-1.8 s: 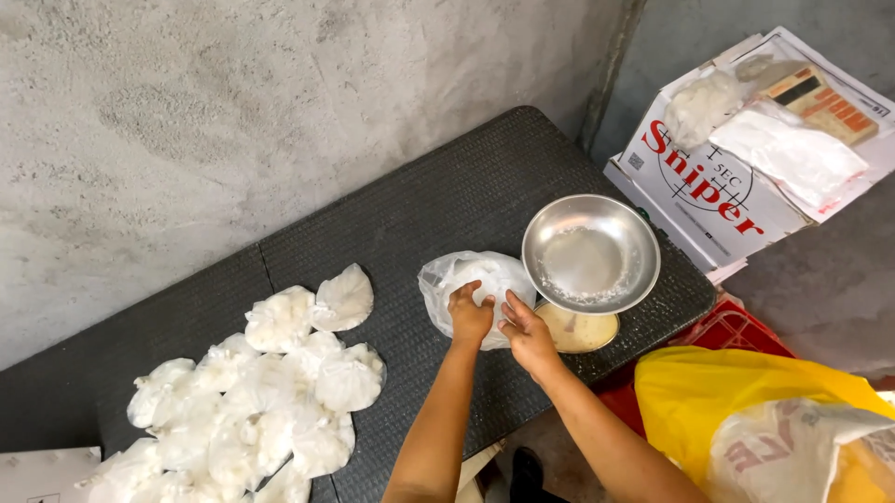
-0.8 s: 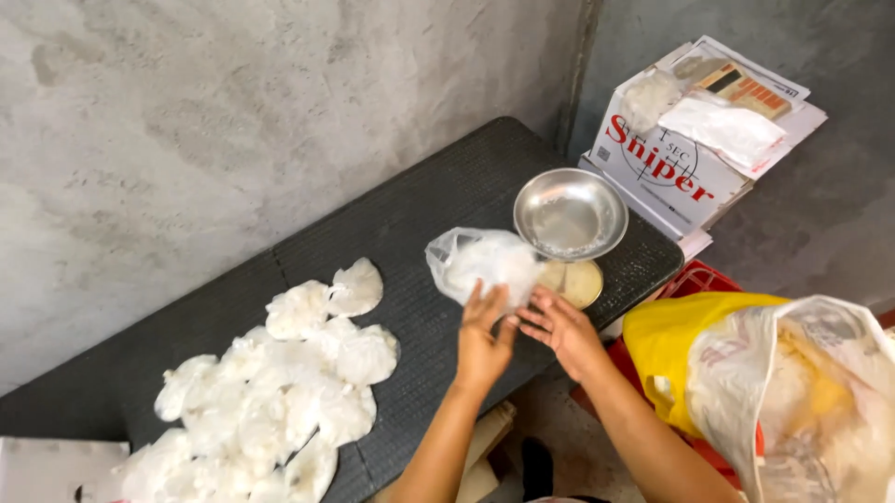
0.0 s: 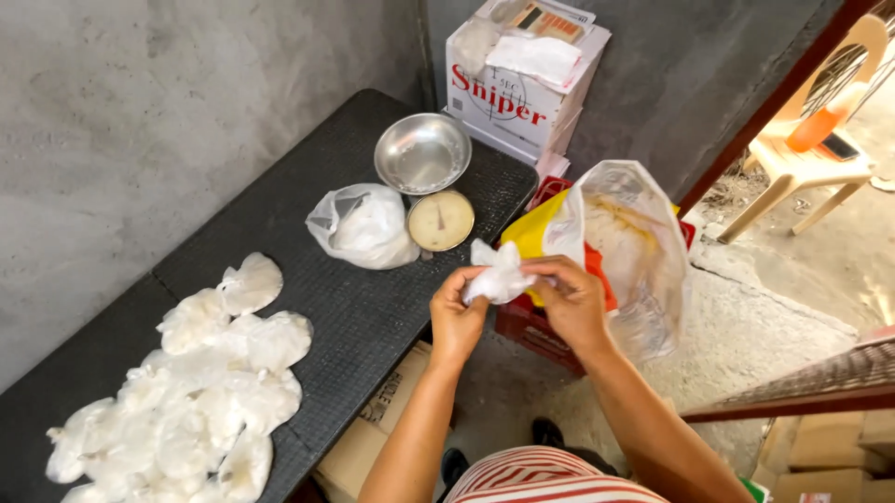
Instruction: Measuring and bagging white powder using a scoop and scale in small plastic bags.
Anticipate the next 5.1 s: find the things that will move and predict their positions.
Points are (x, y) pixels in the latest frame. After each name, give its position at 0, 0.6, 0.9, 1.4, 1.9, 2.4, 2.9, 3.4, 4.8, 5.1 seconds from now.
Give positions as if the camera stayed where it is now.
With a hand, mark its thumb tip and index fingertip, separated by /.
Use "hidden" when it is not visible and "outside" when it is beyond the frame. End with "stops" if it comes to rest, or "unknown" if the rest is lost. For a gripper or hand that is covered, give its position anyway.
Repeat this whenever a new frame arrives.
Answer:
small clear plastic bag: (496, 274) (624, 226) (635, 231) (617, 263) (634, 240) (608, 240) (618, 245) (548, 195) (412, 166) (416, 158)
left hand: (489, 294)/(489, 271) (569, 252)/(586, 236) (654, 254)/(634, 218) (594, 243)/(596, 230) (576, 237)/(585, 235) (585, 231)/(589, 227) (581, 255)/(579, 246) (513, 202)/(511, 181) (391, 186)/(379, 160) (416, 188)/(395, 157)
right hand: (533, 285)/(524, 273) (724, 199)/(725, 187) (671, 218)/(669, 206) (642, 230)/(634, 216) (678, 204)/(677, 197) (647, 252)/(645, 232) (678, 212)/(660, 208) (579, 190)/(575, 145) (447, 174)/(443, 131) (442, 169)/(439, 133)

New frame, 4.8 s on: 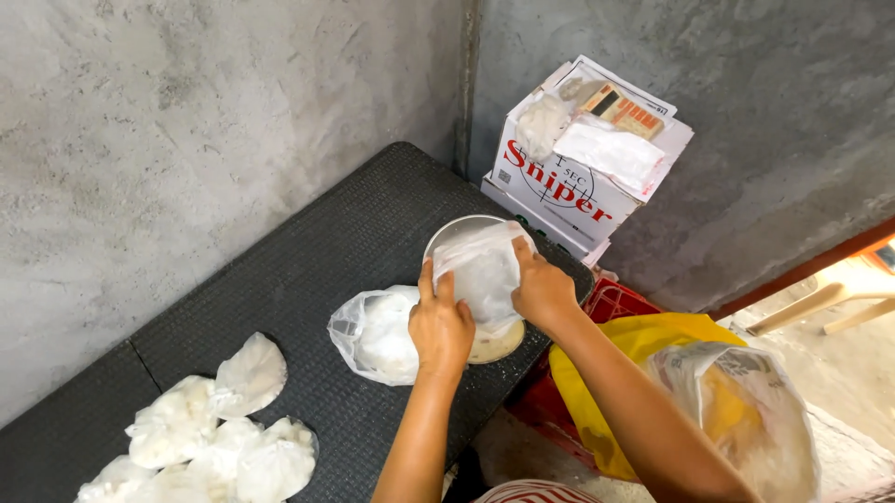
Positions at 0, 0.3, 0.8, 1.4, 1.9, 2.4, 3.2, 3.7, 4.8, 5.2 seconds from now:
red plastic scoop: (658, 417) (658, 417) (658, 417) (637, 384) (687, 420) (714, 425) (692, 419) (691, 402) (759, 441) (885, 462)
small clear plastic bag: (478, 271) (487, 265) (497, 266) stops
yellow sack with white lining: (692, 408) (692, 408) (692, 408) (652, 384) (623, 374) (629, 384) (697, 392) (702, 393) (691, 389) (692, 405)
left hand: (457, 306)/(446, 274) (486, 311)/(465, 270) (633, 355)/(573, 290) (580, 380)/(555, 368) (569, 352)/(575, 354) (578, 355)/(575, 348) (688, 377)/(680, 340) (699, 375)/(683, 339) (705, 400)/(687, 354) (638, 380)/(619, 343)
right hand: (521, 291)/(522, 237) (521, 293)/(522, 246) (772, 396)/(768, 369) (645, 416)/(656, 394) (702, 439)/(708, 430) (732, 445)/(741, 436) (708, 444)/(713, 436) (702, 422)/(711, 413) (794, 476)/(804, 465) outside

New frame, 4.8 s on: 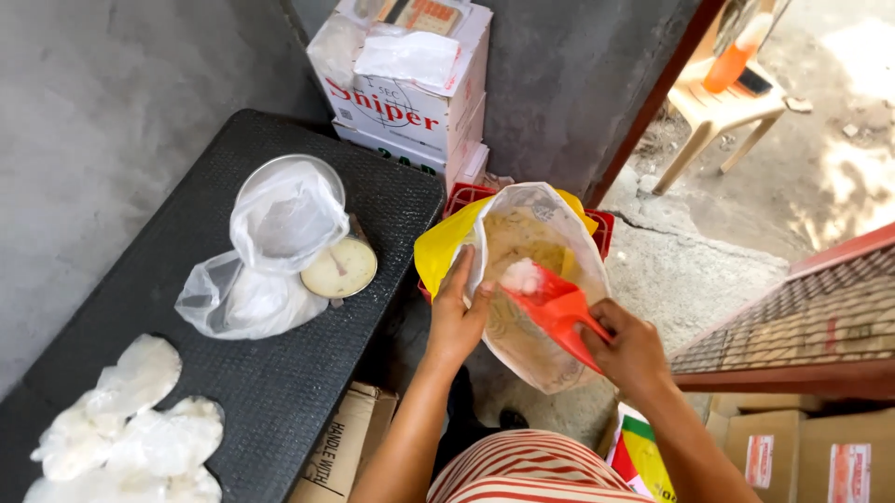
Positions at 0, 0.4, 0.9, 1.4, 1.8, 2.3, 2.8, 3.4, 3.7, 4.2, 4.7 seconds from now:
red plastic scoop: (557, 306) (613, 292) (382, 241) (283, 218) (283, 210) (422, 236) (580, 296) (521, 302) (534, 296) (529, 276) (517, 275)
small clear plastic bag: (288, 217) (288, 217) (282, 221) (270, 223) (249, 222) (282, 207) stops
left hand: (488, 284)/(470, 248) (408, 283)/(382, 255) (286, 277)/(261, 248) (252, 254)/(233, 225) (245, 252)/(217, 222) (321, 264)/(262, 235) (465, 288)/(429, 255) (476, 289)/(449, 260) (480, 286)/(453, 253) (478, 283)/(463, 251) (479, 279)/(464, 250)
right hand: (582, 327)/(592, 315) (661, 318)/(667, 304) (418, 247)/(430, 226) (298, 204)/(296, 199) (307, 211)/(316, 191) (454, 241)/(459, 237) (607, 309)/(610, 305) (530, 320)/(540, 306) (543, 306)/(554, 297) (545, 291)/(546, 278) (537, 287)/(536, 278)

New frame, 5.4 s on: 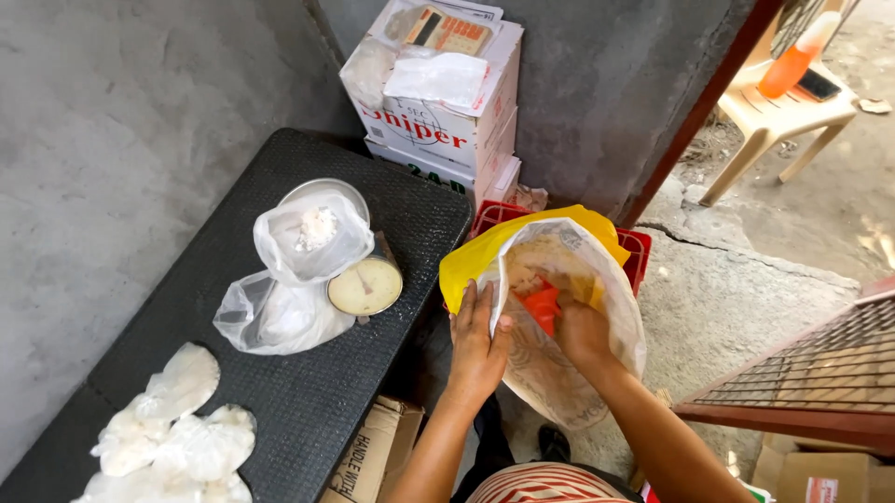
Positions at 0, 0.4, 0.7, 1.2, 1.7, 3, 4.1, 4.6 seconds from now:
red plastic scoop: (540, 303) (544, 329) (583, 340) (527, 316) (300, 249) (578, 305) (528, 304) (521, 286)
small clear plastic bag: (312, 236) (312, 236) (312, 236) (312, 236) (268, 242) (296, 227) stops
yellow sack with white lining: (551, 310) (537, 306) (539, 303) (536, 313) (536, 313) (522, 288) (535, 292) (535, 295)
left hand: (508, 319)/(488, 285) (509, 331)/(484, 297) (470, 331)/(447, 303) (335, 320)/(309, 296) (275, 278)/(262, 258) (442, 300)/(422, 269) (489, 307)/(475, 275) (490, 305)/(475, 273)
right hand: (559, 316)/(560, 303) (567, 340)/(573, 322) (619, 352)/(625, 333) (573, 321)/(576, 294) (314, 245)/(310, 227) (611, 320)/(616, 315) (541, 316)/(546, 313) (531, 300)/(540, 293)

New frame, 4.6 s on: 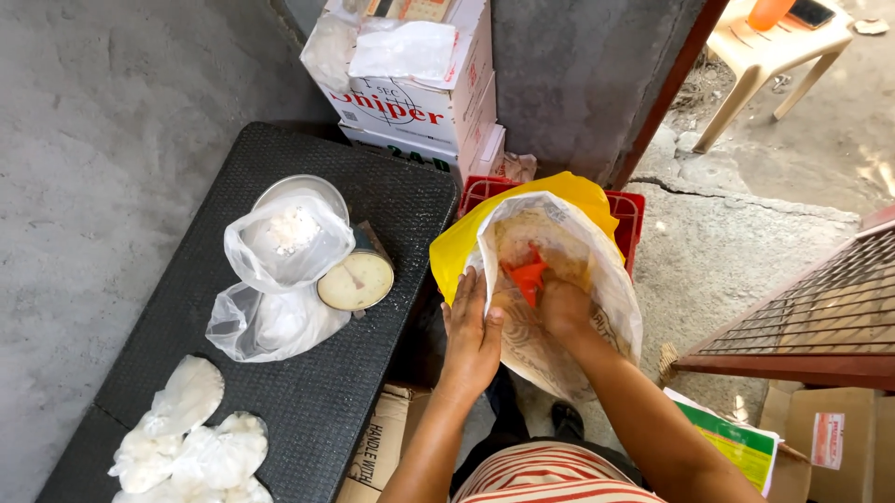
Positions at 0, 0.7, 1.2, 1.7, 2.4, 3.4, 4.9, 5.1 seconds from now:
red plastic scoop: (527, 275) (564, 320) (578, 317) (343, 293) (262, 233) (584, 289) (511, 269) (515, 276)
small clear plastic bag: (288, 240) (288, 240) (288, 240) (288, 240) (267, 242) (275, 228) stops
yellow sack with white lining: (543, 282) (537, 272) (549, 274) (554, 280) (554, 280) (526, 276) (535, 278) (535, 281)
left hand: (497, 308)/(479, 273) (502, 317)/(477, 281) (459, 331)/(426, 299) (296, 316)/(256, 295) (268, 282)/(246, 261) (464, 293)/(427, 252) (468, 293)/(455, 260) (468, 294)/(455, 261)
right hand: (539, 290)/(548, 281) (591, 339)/(600, 323) (619, 335)/(628, 319) (368, 298)/(378, 272) (275, 221)/(279, 216) (610, 311)/(619, 303) (524, 285)/(531, 277) (525, 290)/(532, 279)

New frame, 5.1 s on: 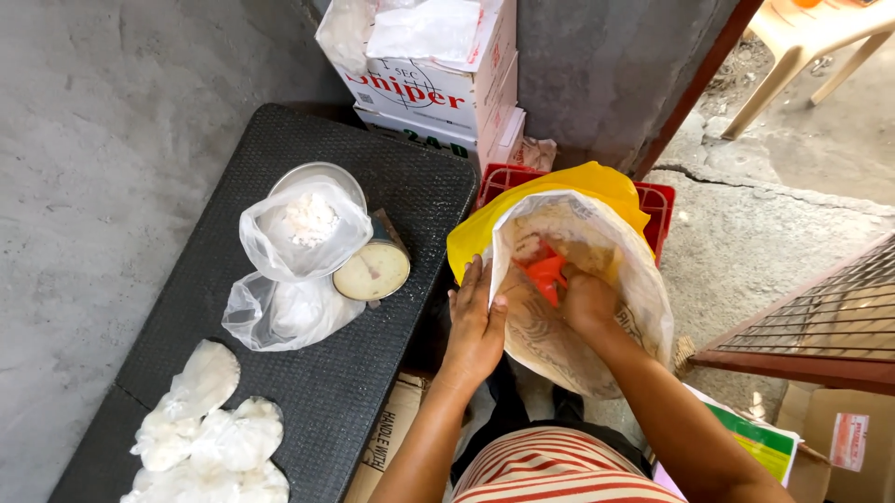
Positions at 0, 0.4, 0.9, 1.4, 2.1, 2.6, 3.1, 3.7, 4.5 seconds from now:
red plastic scoop: (545, 272) (555, 290) (635, 290) (512, 288) (256, 238) (260, 215) (270, 222) (567, 293) (516, 226)
small clear plastic bag: (305, 228) (305, 228) (305, 228) (305, 228) (280, 226) (288, 224) (268, 221) (278, 207) (278, 207)
yellow sack with white lining: (565, 277) (558, 268) (559, 239) (548, 273) (548, 273) (548, 273) (548, 273) (522, 256) (536, 264)
left hand: (502, 297)/(487, 261) (506, 291)/(491, 258) (488, 288)/(465, 252) (342, 321)/(307, 290) (259, 276)/(238, 251) (244, 276)/(229, 248) (241, 281)/(212, 254) (433, 281)/(397, 239) (485, 299)/(466, 263)
right hand: (556, 287)/(563, 276) (577, 309)/(584, 295) (678, 321)/(692, 316) (545, 308)/(569, 300) (272, 238)/(272, 225) (272, 208)/(278, 207) (296, 233)/(302, 218) (594, 319)/(598, 320) (526, 251)/(538, 244)

